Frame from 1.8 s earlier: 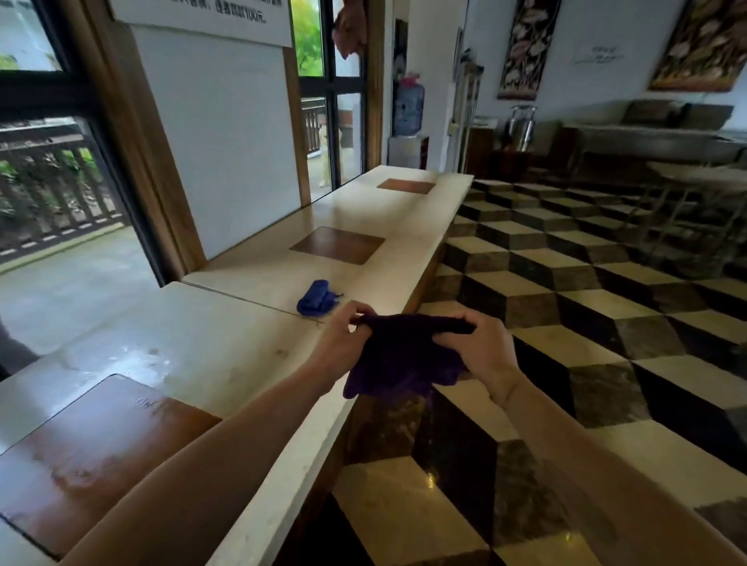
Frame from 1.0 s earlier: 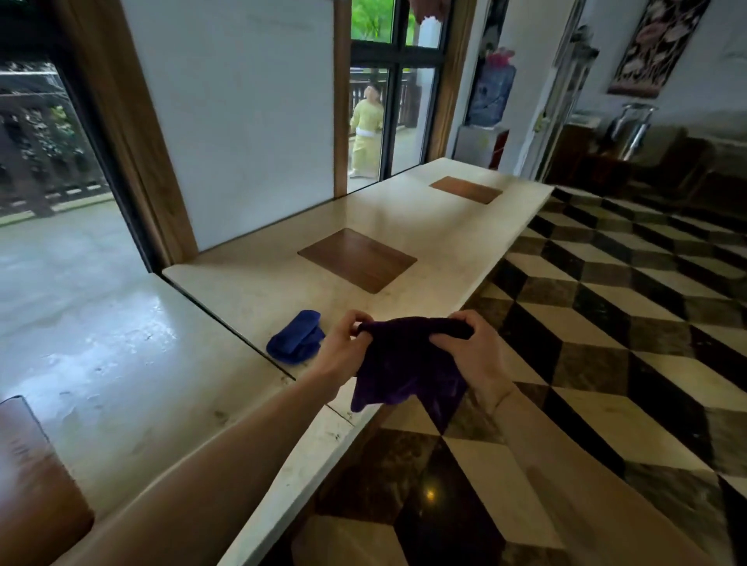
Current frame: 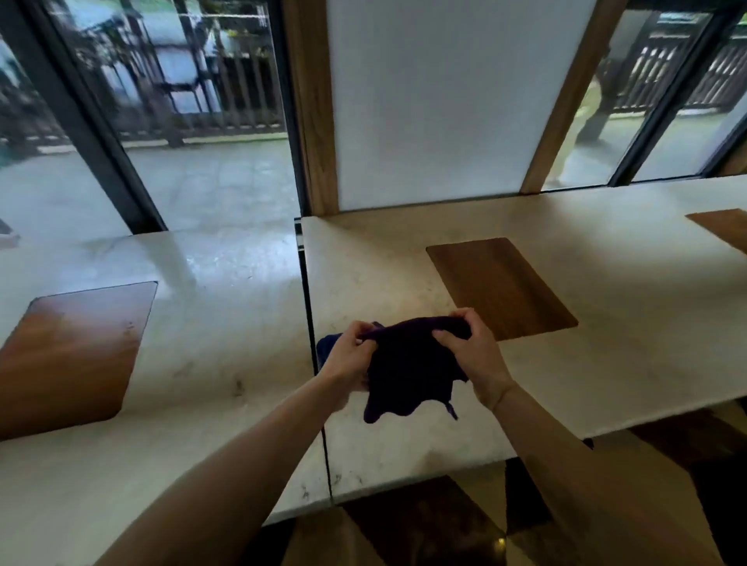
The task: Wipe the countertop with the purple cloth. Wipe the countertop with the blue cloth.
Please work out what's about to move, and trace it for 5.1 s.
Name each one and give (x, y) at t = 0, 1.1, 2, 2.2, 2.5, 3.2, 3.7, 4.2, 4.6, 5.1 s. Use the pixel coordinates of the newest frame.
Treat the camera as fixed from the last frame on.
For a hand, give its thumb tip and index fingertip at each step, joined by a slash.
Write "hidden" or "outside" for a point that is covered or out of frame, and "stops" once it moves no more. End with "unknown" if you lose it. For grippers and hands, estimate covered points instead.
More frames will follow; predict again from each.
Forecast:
purple cloth: (412, 365) (384, 432) stops
blue cloth: (330, 348) (354, 347) (341, 338) (313, 338) (272, 364) (262, 454) (278, 485) (278, 475) (276, 416) (276, 289)
left hand: (369, 347)/(379, 338) (319, 351)/(310, 342) (311, 332)/(309, 321) (278, 328)/(277, 317) (232, 355)/(232, 341) (221, 446)/(226, 427) (230, 487)/(237, 454) (134, 437)/(123, 422) (121, 385)/(106, 367) (129, 373)/(118, 370)
right hand: (432, 332)/(439, 323) (381, 336)/(384, 318) (357, 319)/(364, 310) (330, 313)/(336, 304) (290, 334)/(297, 325) (279, 423)/(292, 408) (301, 459)/(313, 430) (233, 489)/(263, 444) (235, 417)/(267, 388) (248, 294)/(264, 278)

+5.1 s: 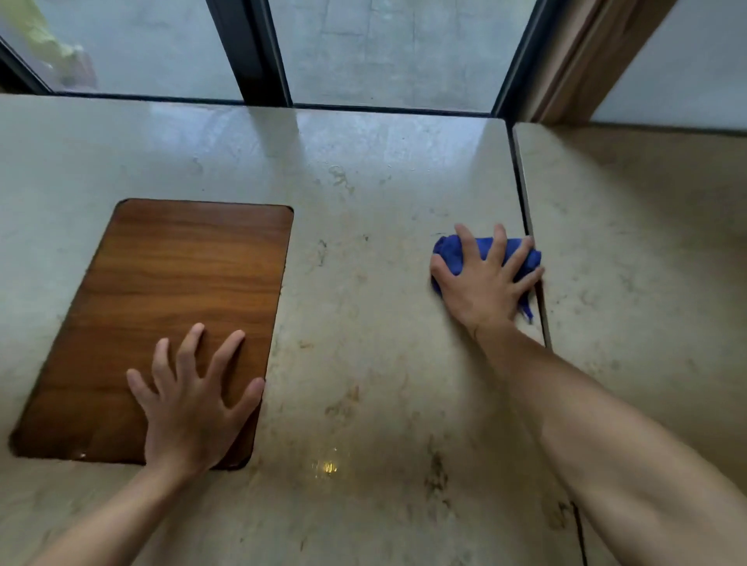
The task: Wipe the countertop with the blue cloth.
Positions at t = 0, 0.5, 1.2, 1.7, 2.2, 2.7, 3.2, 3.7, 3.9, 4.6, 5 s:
blue cloth: (486, 264) (457, 119) (406, 325) outside (362, 315) (398, 117) (339, 200) outside outside (309, 194) (292, 112)
left hand: (266, 379)/(242, 347) (265, 371)/(239, 342) (265, 368)/(242, 329) (254, 374)/(240, 332) (194, 285)/(189, 241) (199, 284)/(195, 246) (194, 277)/(188, 234) (193, 285)/(191, 246) (193, 286)/(193, 246) (192, 281)/(190, 240) (198, 280)/(195, 243)
right hand: (438, 261)/(460, 233) (420, 122)/(433, 108) (364, 328)/(374, 297) outside (316, 307)/(339, 274) (357, 108)/(370, 98) (301, 197)/(311, 178) outside/(258, 541) outside (273, 182)/(289, 157) (260, 105)/(269, 92)

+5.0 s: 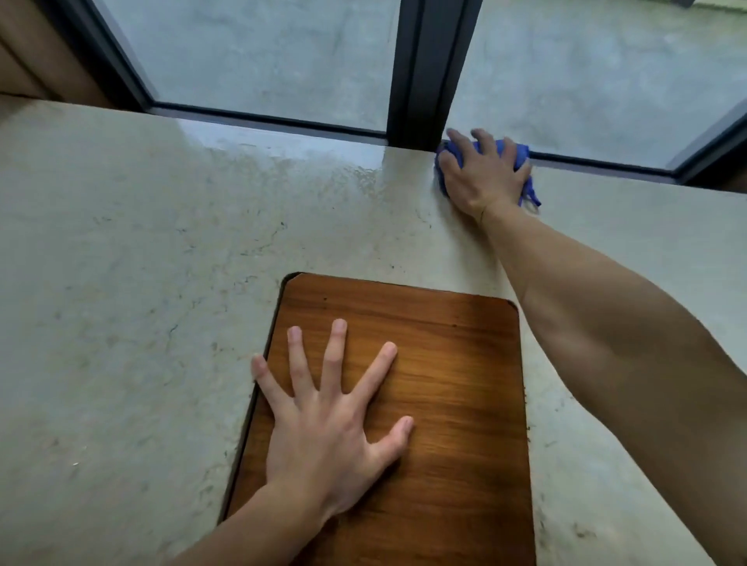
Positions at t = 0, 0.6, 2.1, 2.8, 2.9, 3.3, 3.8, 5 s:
blue cloth: (484, 167) (486, 480) (443, 197) (361, 325) (350, 401) outside outside (235, 292)
left hand: (407, 413)/(381, 345) (399, 432)/(383, 353) (190, 354)/(191, 293) (187, 342)/(188, 283) (187, 342)/(190, 283) (122, 388)/(128, 327) (84, 326)/(91, 264) (86, 311)/(93, 249)
right hand: (449, 156)/(451, 138) (436, 467)/(443, 414) (395, 174)/(440, 153) (305, 316)/(340, 281) (291, 406)/(335, 358) outside outside (181, 286)/(203, 248)

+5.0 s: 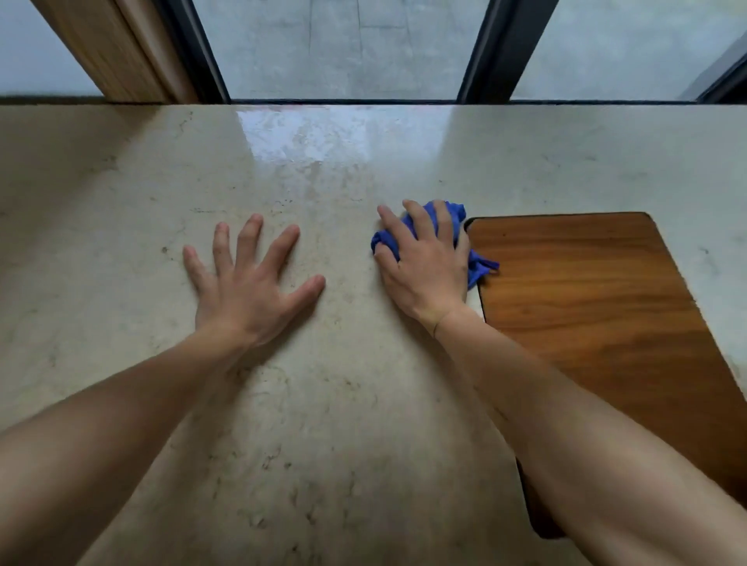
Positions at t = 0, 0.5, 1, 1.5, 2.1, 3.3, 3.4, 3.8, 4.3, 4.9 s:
blue cloth: (430, 243) outside outside (418, 222) (353, 114) outside (294, 528) (324, 177) (275, 129) outside
left hand: (318, 277)/(289, 228) (276, 332)/(251, 277) (200, 326)/(175, 264) (195, 322)/(172, 261) (192, 317)/(168, 256) (193, 326)/(173, 264) (194, 324)/(173, 262) (197, 319)/(174, 260) (192, 318)/(164, 253) (116, 317)/(148, 262)
right hand: (383, 245)/(385, 211) outside outside/(377, 506) (371, 200)/(387, 168) (309, 114)/(311, 103) outside/(235, 561) (223, 494)/(256, 436) (277, 163)/(284, 140) (232, 139)/(226, 126) outside

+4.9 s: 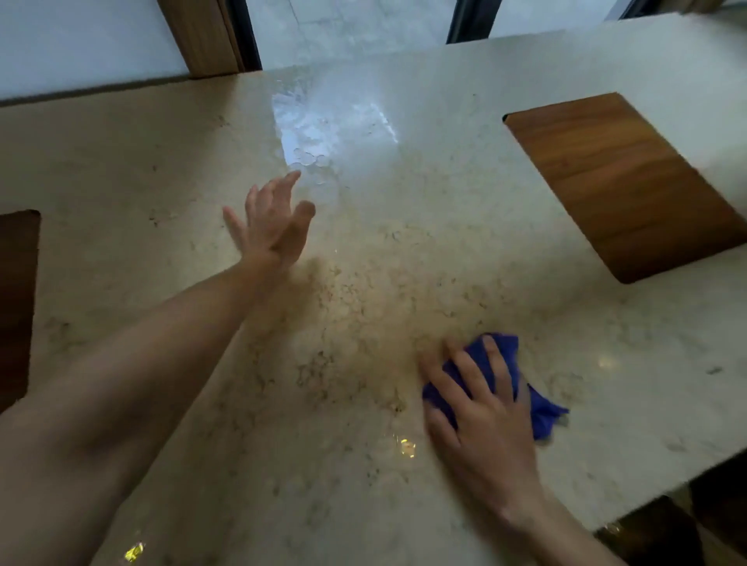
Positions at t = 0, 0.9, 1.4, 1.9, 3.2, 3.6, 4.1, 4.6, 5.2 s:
blue cloth: (489, 389) (362, 237) (320, 76) (274, 137) (285, 243) (266, 91) (216, 161) (288, 489) (212, 505)
left hand: (312, 198)/(293, 177) (227, 229)/(204, 195) (231, 237)/(206, 198) (223, 223)/(200, 188) (132, 204)/(126, 172) (117, 195)/(110, 162) (124, 202)/(112, 169) (83, 278)/(77, 253) (11, 292)/(7, 241)
right hand: (434, 416)/(431, 363) (310, 240)/(307, 202) (278, 75)/(296, 37) (230, 154)/(234, 122) (229, 231)/(244, 189) (219, 83)/(243, 41) (161, 171)/(181, 135) (219, 530)/(255, 463) (134, 502)/(174, 438)

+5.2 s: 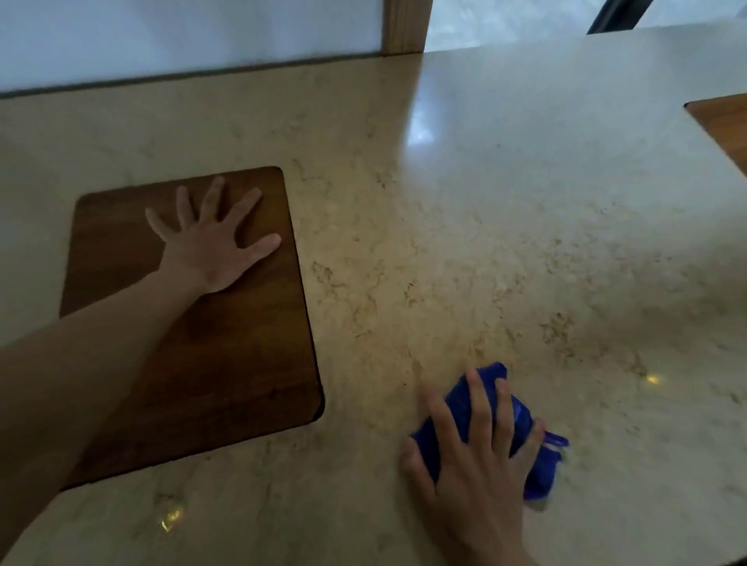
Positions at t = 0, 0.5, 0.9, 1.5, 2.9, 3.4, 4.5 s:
blue cloth: (484, 434) (412, 94) (339, 79) (436, 384) (325, 81) (319, 144) outside
left hand: (280, 236)/(258, 193) (277, 241)/(255, 197) (276, 234)/(250, 186) (270, 233)/(247, 191) (255, 227)/(241, 197) (245, 228)/(226, 202) outside
right hand: (406, 426)/(424, 376) (368, 83)/(387, 71) (297, 82)/(317, 59) (377, 407)/(399, 360) (281, 78)/(308, 60) (277, 164)/(290, 143) outside

